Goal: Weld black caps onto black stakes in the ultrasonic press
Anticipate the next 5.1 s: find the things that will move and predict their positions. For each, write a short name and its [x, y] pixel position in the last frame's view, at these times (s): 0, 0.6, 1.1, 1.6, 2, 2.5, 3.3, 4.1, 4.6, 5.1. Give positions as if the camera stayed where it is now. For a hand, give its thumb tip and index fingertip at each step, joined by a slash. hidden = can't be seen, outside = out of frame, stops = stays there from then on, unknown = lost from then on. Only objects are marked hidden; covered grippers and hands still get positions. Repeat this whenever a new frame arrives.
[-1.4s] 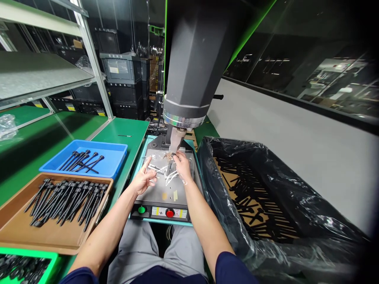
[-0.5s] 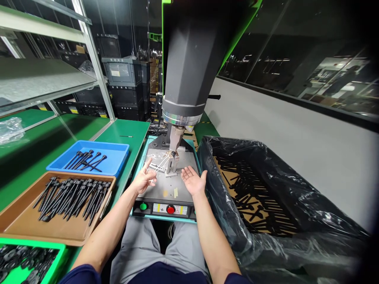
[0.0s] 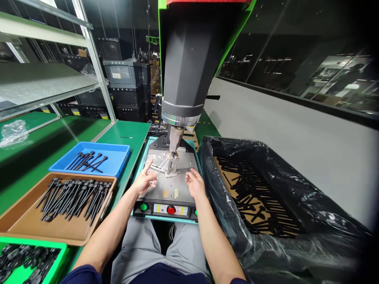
black stake with cap: [175, 158] hidden hidden hidden hidden hidden hidden [175, 157] [174, 156] [173, 198]
left hand: [158, 176]/[151, 161] [151, 182]/[144, 173] [144, 209]/[138, 195] [143, 210]/[139, 197] [142, 195]/[138, 188] [160, 179]/[156, 176] [159, 176]/[159, 173] [160, 166]/[159, 167] [160, 164]/[160, 165] [159, 171]/[159, 172]
right hand: [189, 173]/[191, 170] [199, 181]/[199, 179] unknown

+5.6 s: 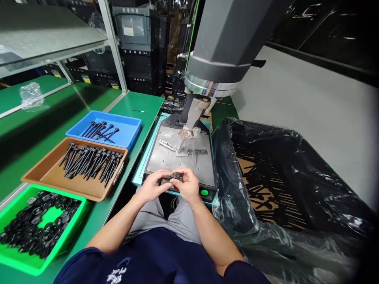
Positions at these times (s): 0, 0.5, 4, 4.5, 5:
black stake with cap: [172, 177] [165, 171] [171, 203] [169, 196] [172, 193]
left hand: [170, 185]/[171, 175] [167, 178]/[166, 176] [162, 202]/[166, 193] [167, 192]/[172, 188] [170, 193]/[174, 186]
right hand: [170, 180]/[176, 173] [167, 174]/[169, 163] [168, 206]/[166, 204] [171, 197]/[167, 201] [175, 195]/[170, 193]

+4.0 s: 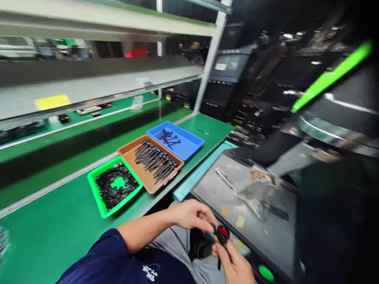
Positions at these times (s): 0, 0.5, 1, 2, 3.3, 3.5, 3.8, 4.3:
black stake with cap: [221, 245] [216, 235] [218, 234] [235, 257] [266, 184] [267, 181] [264, 178] [264, 178]
clear plastic film: [252, 188] [252, 188] [252, 188] [252, 188] [245, 182] [244, 180] stops
left hand: [216, 236]/[217, 228] [223, 229]/[227, 228] [223, 233]/[229, 227] [229, 191]/[221, 176] [235, 185]/[230, 169] [236, 183]/[231, 167] stops
right hand: [216, 245]/[211, 241] [222, 238]/[214, 238] [227, 239]/[220, 232] [250, 241]/[244, 235] [268, 183]/[273, 178] [270, 177]/[274, 173] [271, 175]/[272, 171] [272, 178]/[275, 173]

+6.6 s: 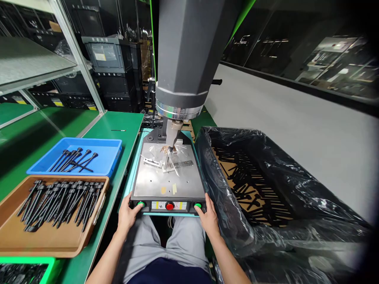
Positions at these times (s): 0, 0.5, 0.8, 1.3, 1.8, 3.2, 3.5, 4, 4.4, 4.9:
black stake with cap: [171, 153] hidden hidden hidden hidden [173, 151] [176, 190] [174, 197] [166, 191] [163, 189]
left hand: [140, 202]/[134, 191] [140, 202]/[133, 191] [144, 189]/[139, 180] [162, 171]/[156, 168] [157, 178]/[155, 178] [158, 171]/[156, 171] [164, 177]/[161, 177] [152, 198]/[150, 191] [168, 203]/[167, 202] [165, 203]/[165, 201]
right hand: [198, 205]/[206, 193] [198, 205]/[206, 193] [197, 205]/[206, 193] [198, 208]/[207, 193] [188, 199]/[188, 189] [173, 152]/[174, 149] [177, 177]/[177, 176] [167, 205]/[172, 196] [163, 197]/[167, 185] [162, 195]/[165, 183]

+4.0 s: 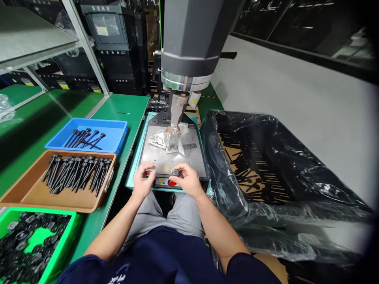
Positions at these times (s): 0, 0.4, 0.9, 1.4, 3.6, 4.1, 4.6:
black stake with cap: [176, 174] [169, 168] [166, 167] [104, 183] hidden hidden hidden
black cap: hidden hidden hidden hidden hidden [38, 221] [133, 174]
left hand: [156, 172]/[154, 166] [170, 177]/[169, 176] [168, 177]/[168, 176] [97, 184]/[98, 183] [53, 240]/[60, 230] [45, 222]/[45, 220] [135, 179]/[135, 173]
right hand: [169, 178]/[174, 171] [166, 171]/[170, 162] [165, 170]/[168, 160] [160, 173]/[162, 165] unknown

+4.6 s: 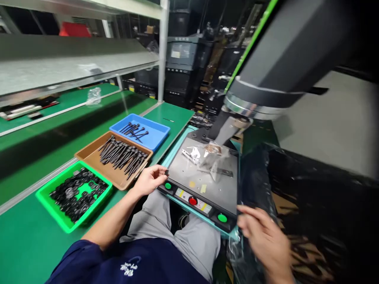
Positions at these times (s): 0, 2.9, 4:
black cap: [166, 172] [195, 203] [195, 191]
black stake: [241, 215] hidden [195, 209]
left hand: [167, 177]/[168, 172] [197, 205]/[194, 202] [192, 192]/[196, 185]

